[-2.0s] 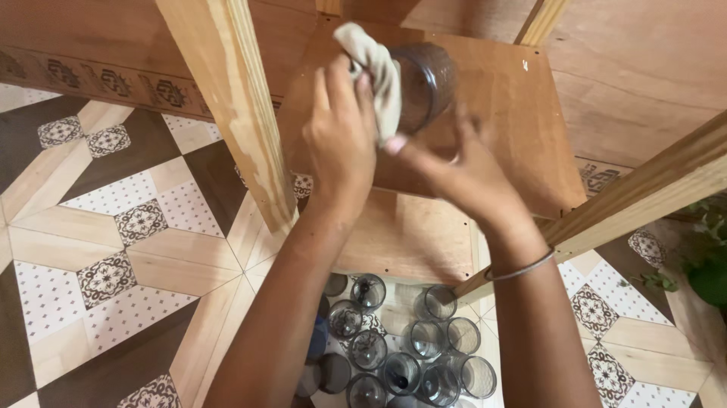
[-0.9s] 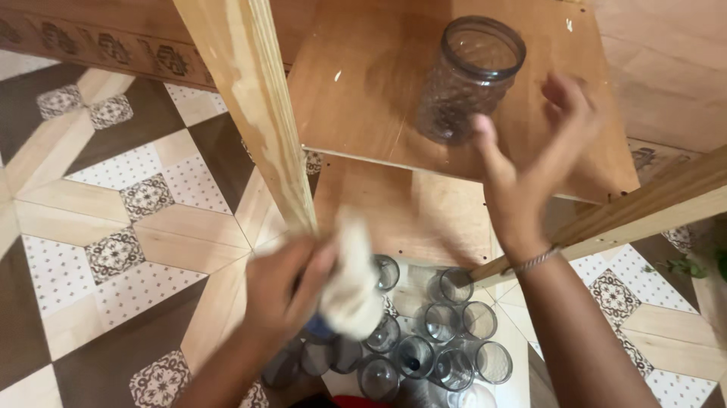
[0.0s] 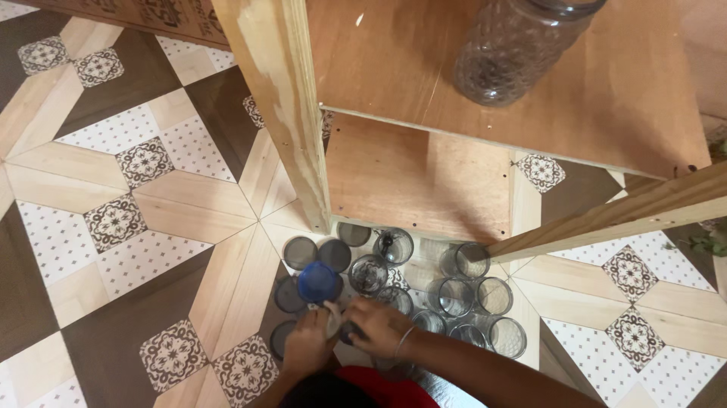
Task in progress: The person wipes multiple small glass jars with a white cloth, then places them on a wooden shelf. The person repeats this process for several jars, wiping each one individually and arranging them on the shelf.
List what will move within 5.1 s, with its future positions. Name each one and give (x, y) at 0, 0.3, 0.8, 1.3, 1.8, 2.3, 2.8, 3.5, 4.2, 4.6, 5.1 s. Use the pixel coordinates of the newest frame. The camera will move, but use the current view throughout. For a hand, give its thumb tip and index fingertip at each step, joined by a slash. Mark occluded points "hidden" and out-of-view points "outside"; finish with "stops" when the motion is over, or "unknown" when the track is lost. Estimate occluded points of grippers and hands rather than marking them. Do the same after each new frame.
white cloth: (331, 320) (355, 296) (496, 289) (461, 271) (453, 282) (445, 292) (438, 301) (335, 261) (339, 259) (341, 258) (410, 308)
dark round jar lid: (352, 332) (370, 275) (476, 311) (457, 332) (447, 331) (428, 353) (384, 231) hidden hidden hidden (424, 272)
left hand: (337, 333)/(328, 313) (372, 287)/(354, 269) (478, 281)/(500, 252) (496, 302)/(468, 291) (469, 297)/(454, 288) (480, 310)/(455, 309) (448, 322)/(434, 300) (338, 245)/(336, 231) (340, 243)/(351, 224) (344, 269)/(342, 238) (399, 312)/(394, 257)
right hand: (353, 339)/(348, 320) (373, 286)/(371, 278) (510, 243)/(439, 221) (472, 259)/(446, 265) (458, 264)/(446, 273) (464, 291)/(418, 295) (443, 276)/(420, 278) (413, 245)/(415, 234) (385, 273)/(380, 263) (397, 259)/(395, 247) (446, 245)/(436, 242)

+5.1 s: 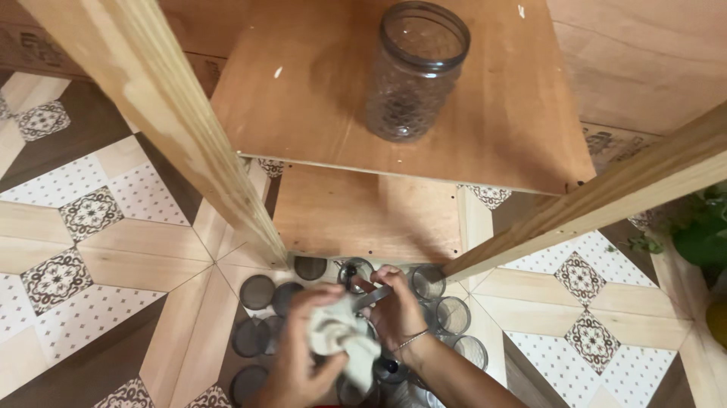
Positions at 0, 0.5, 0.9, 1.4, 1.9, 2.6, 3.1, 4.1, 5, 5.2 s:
white cloth: (344, 338) (382, 308) (323, 335) (315, 326) (404, 137) (411, 236) (415, 288) hidden hidden (326, 244)
textured smoky glass jar: (413, 73) (413, 73) (413, 73) (403, 75) (500, 82) (481, 147) (425, 174) (423, 183) (402, 200) (395, 198)
dark round jar lid: (370, 298) (385, 294) (467, 183) (409, 13) (587, 80) (541, 100) (499, 130) (482, 132) (450, 161) (458, 161)
left hand: (336, 342)/(324, 289) (389, 315)/(379, 287) (322, 305)/(332, 294) (317, 295)/(321, 283) (538, 179)/outside (480, 217)/(423, 124) (425, 227)/(352, 143) (442, 243)/(344, 166) (400, 235)/(385, 219) (400, 266)/(331, 168)
right hand: (387, 270)/(382, 268) (406, 274)/(369, 277) (430, 198)/(462, 131) (378, 63)/outside (639, 17)/outside (589, 40)/(506, 48) (537, 105)/(461, 91) (539, 59)/(442, 78) (468, 95)/(404, 118) (541, 78)/(415, 75)

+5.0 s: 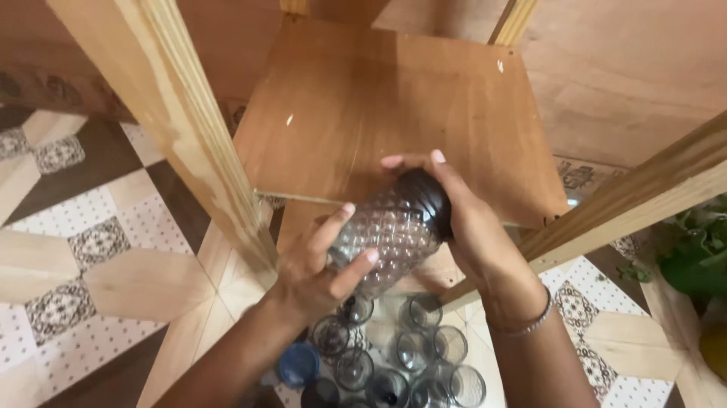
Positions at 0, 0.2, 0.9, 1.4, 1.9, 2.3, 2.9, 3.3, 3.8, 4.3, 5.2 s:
white cloth: hidden (325, 274) (339, 356) (365, 363) (378, 335) (341, 265) (330, 252) (339, 260) (339, 254) (308, 239) (303, 254)
textured smoky glass jar: (389, 236) (384, 233) (375, 254) (369, 259) (371, 254) (381, 228) (383, 237) (356, 266) (353, 231) (344, 262) (367, 221)
dark round jar lid: (427, 204) (432, 205) (431, 227) (415, 228) (414, 218) (425, 210) (408, 213) (374, 245) (401, 218) (387, 270) (383, 190)
left hand: (388, 266)/(374, 252) (388, 293)/(329, 211) (349, 268)/(346, 267) (377, 294)/(323, 238) (388, 295)/(319, 229) (377, 314)/(349, 222) (405, 292)/(391, 236) (347, 202)/(349, 206) (384, 280)/(390, 248) (302, 195)/(329, 202) (293, 223)/(307, 232)
right hand: (438, 153)/(389, 168) (485, 147)/(396, 138) (465, 216)/(391, 201) (419, 191)/(369, 204) (414, 188)/(377, 186) (474, 178)/(404, 175) (446, 187)/(392, 191) (406, 217)/(369, 208) (431, 190)/(392, 194) (432, 262)/(391, 210) (340, 254)/(410, 164)

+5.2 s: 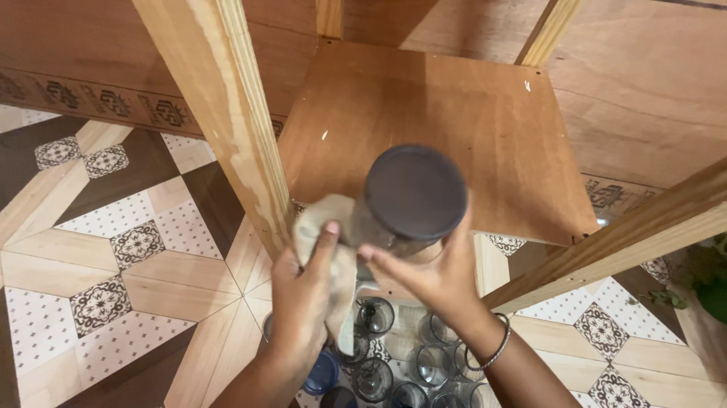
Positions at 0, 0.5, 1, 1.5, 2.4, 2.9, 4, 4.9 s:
white cloth: (329, 255) (376, 243) (324, 161) (389, 179) (360, 147) (356, 151) (356, 342) (329, 357)
textured smoky glass jar: (400, 221) (394, 280) (448, 81) (398, 92) (369, 94) stops
dark round jar lid: (416, 192) (441, 97) (457, 37) (401, 56) (375, 18) (375, 18) hidden hidden
textured smoky glass jar: (351, 347) (351, 347) (351, 347) (351, 347) (351, 347) (351, 347) (354, 352) (325, 358)
left hand: (322, 224)/(333, 234) (391, 218)/(376, 193) (274, 139)/(318, 148) (399, 152)/(388, 130) (382, 105)/(366, 97) (387, 149)/(375, 135) (359, 360)/(358, 346) (329, 352)/(330, 348)
right hand: (367, 255)/(436, 171) (371, 288)/(372, 224) (402, 100)/(491, 47) (391, 124)/(428, 80) (380, 132)/(391, 104) (392, 163)/(397, 131) (394, 358)/(382, 337) (384, 328)/(386, 313)

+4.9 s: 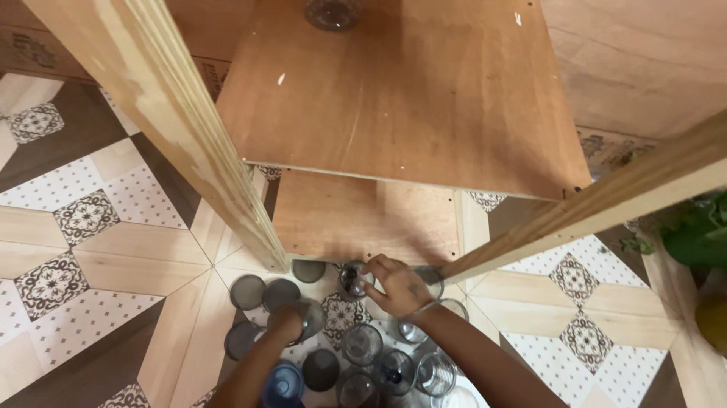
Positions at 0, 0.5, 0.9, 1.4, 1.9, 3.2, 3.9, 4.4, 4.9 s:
white cloth: (309, 317) (347, 302) (370, 280) (383, 269) (373, 314) (392, 333) (400, 324) (355, 300) (386, 259)
textured smoky glass jar: (304, 320) (344, 306) (368, 282) (375, 283) (376, 301) (402, 305) (405, 300) (434, 272) (377, 326)
left hand: (308, 312)/(309, 308) (363, 296)/(365, 276) (394, 275)/(395, 263) (398, 289)/(400, 268) (375, 286)/(387, 279) (409, 344)/(419, 327) (414, 360)/(421, 338) (341, 320)/(346, 284) (363, 254)/(385, 240)
right hand: (363, 287)/(364, 272) (354, 346)/(360, 259) (382, 300)/(385, 249) (374, 282)/(392, 249) (413, 290)/(366, 275) (438, 301)/(394, 267) (450, 292)/(391, 263) (455, 265)/(426, 254) (418, 298)/(381, 280)

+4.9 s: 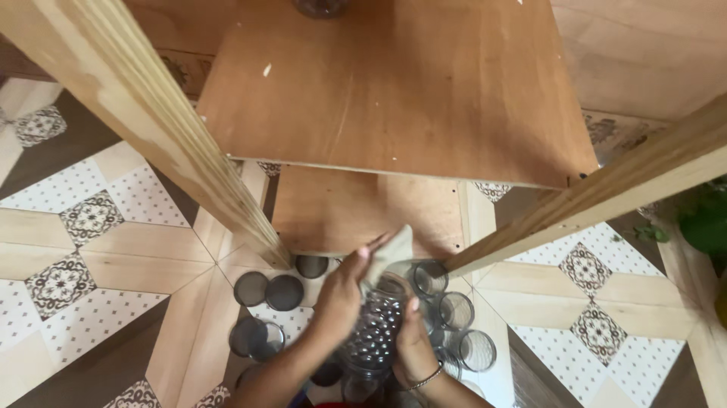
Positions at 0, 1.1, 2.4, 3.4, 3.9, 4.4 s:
white cloth: (386, 256) (394, 300) (381, 290) (395, 296) (387, 258) (365, 303)
textured smoky glass jar: (376, 325) hidden (374, 330) (404, 330) (389, 320) (421, 288)
left hand: (362, 251)/(385, 237) (386, 317)/(374, 255) (362, 272)/(403, 272) (373, 301)/(374, 263) (363, 258)/(383, 269) (373, 324)/(362, 305)
right hand: (420, 296)/(383, 278) (357, 360)/(379, 293) (361, 370)/(392, 287) (429, 280)/(395, 279) (422, 289)/(401, 278) (434, 312)/(460, 231)

